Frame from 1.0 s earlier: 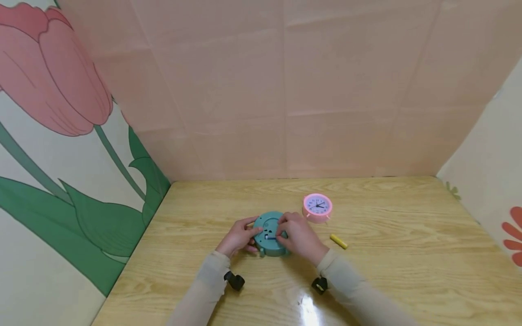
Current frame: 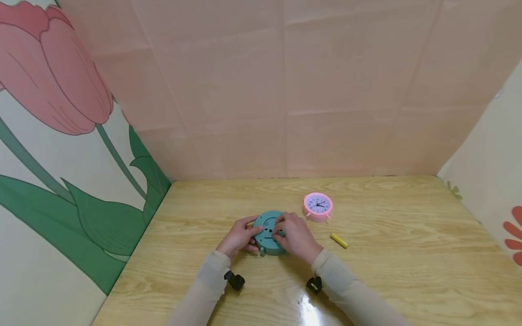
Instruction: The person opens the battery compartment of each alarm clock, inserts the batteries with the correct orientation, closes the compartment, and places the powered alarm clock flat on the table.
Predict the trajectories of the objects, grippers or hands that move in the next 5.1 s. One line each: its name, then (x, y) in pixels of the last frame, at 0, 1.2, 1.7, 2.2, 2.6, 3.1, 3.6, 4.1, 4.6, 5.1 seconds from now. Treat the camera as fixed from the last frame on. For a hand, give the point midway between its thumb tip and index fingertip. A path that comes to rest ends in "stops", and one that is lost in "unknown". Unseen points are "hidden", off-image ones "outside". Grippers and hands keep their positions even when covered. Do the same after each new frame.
right hand: (282, 238) (283, 238) (283, 238) (283, 238) (284, 239) (299, 221) (300, 232) (299, 222) (296, 216) (289, 215)

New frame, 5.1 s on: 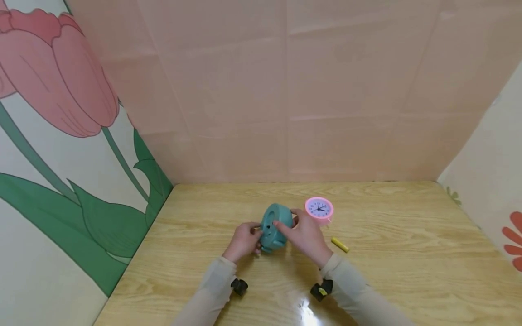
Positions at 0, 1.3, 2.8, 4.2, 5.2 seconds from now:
teal round alarm clock: (277, 227) (275, 227) (269, 221) (262, 206) (261, 205)
left hand: (272, 229) (282, 212) (270, 213) (258, 202) (252, 219)
right hand: (290, 218) (281, 217) (294, 219) (289, 216) (329, 206)

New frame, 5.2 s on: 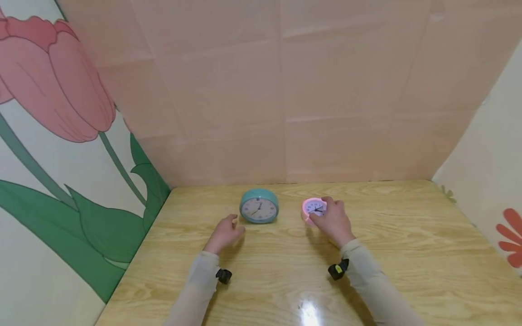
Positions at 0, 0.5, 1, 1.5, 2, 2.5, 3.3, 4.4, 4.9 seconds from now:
pink twin-bell alarm clock: (315, 210) (310, 216) (305, 221) (300, 227) (300, 229) (297, 228) (296, 226) (293, 229) (288, 231)
left hand: (250, 221) (259, 238) (274, 237) (284, 232) (292, 229) (298, 233) (300, 238) (298, 222) (290, 222)

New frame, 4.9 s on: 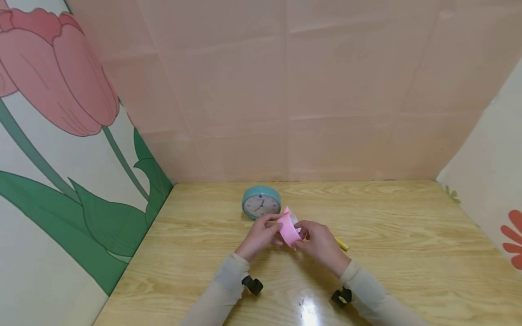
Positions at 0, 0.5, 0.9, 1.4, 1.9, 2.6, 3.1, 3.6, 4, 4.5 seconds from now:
pink twin-bell alarm clock: (290, 228) (289, 234) (290, 235) (289, 236) stops
white battery cover: hidden (286, 241) (289, 242) (287, 243) (287, 242) (286, 242) (286, 240) (287, 236) (311, 225) (310, 235)
left hand: (292, 220) (291, 230) (290, 233) (290, 236) (290, 236) (290, 236) (291, 236) (290, 236) (286, 238) (286, 238)
right hand: (303, 237) (301, 245) (301, 244) (300, 244) (299, 245) (299, 245) (301, 246) (304, 241) (319, 226) (328, 233)

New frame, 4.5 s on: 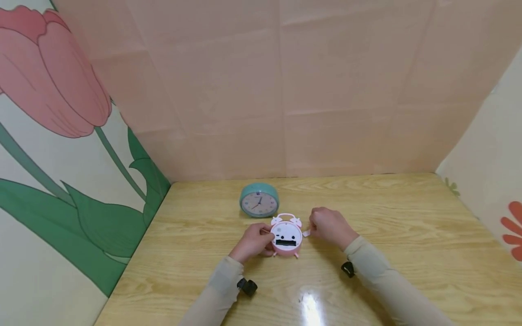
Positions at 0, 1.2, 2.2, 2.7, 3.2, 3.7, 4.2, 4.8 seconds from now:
right hand: (326, 230) (341, 233) (302, 226) (291, 238) (289, 244) (294, 245) (293, 247) (292, 228)

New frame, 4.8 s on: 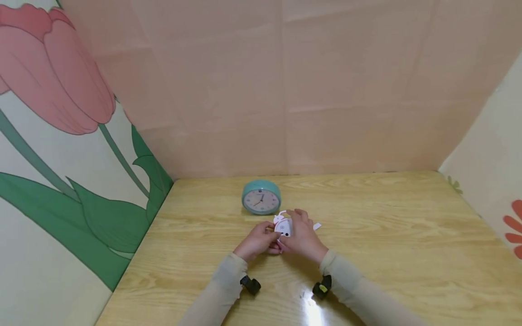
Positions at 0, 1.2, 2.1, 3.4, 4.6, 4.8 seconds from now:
white battery cover: (316, 226) (316, 226) (312, 229) (312, 230) (308, 228) (303, 230)
right hand: (294, 226) (294, 227) (323, 226) (328, 233) (325, 233) (317, 235)

